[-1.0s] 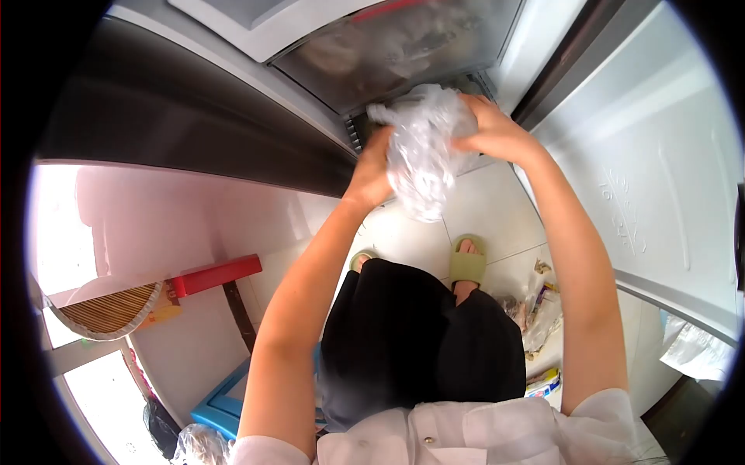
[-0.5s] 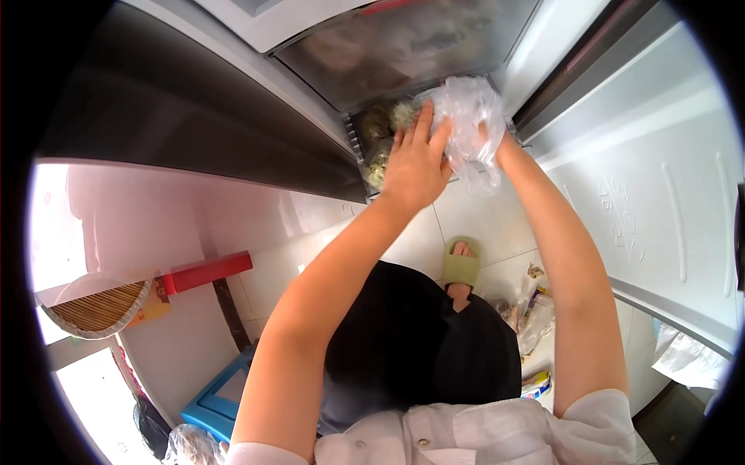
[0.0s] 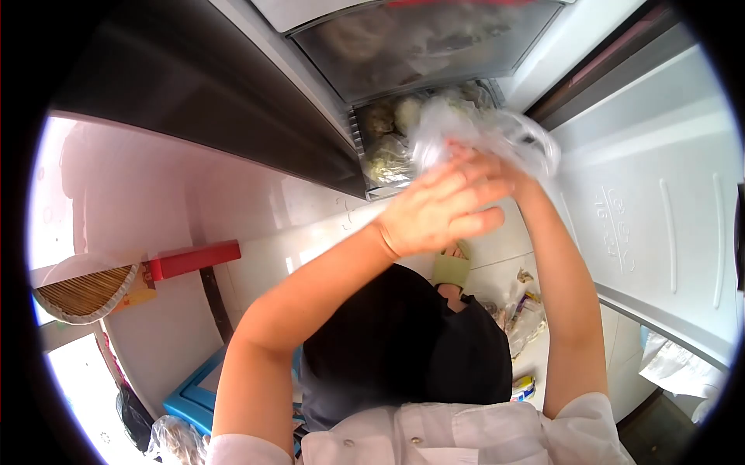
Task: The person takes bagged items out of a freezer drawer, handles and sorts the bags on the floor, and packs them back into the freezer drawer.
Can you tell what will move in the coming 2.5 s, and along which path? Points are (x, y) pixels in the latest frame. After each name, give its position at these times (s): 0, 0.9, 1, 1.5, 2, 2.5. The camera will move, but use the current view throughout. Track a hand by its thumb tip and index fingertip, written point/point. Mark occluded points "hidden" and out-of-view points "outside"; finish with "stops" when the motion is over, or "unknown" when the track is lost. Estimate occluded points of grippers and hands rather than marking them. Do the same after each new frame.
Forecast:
clear plastic bag of pale frozen food: (463, 134) (455, 121) (461, 118) (433, 124) (434, 125) (439, 128)
left hand: (468, 209)/(496, 209) (378, 119)/(373, 103) (387, 129)/(376, 107) (429, 153)/(403, 134) (410, 132)/(395, 119) (437, 156)/(414, 99)
right hand: (459, 158)/(447, 142) (400, 144)/(396, 130) (404, 144)/(405, 141) (446, 113)/(456, 92) (437, 117)/(468, 95) (437, 132)/(468, 111)

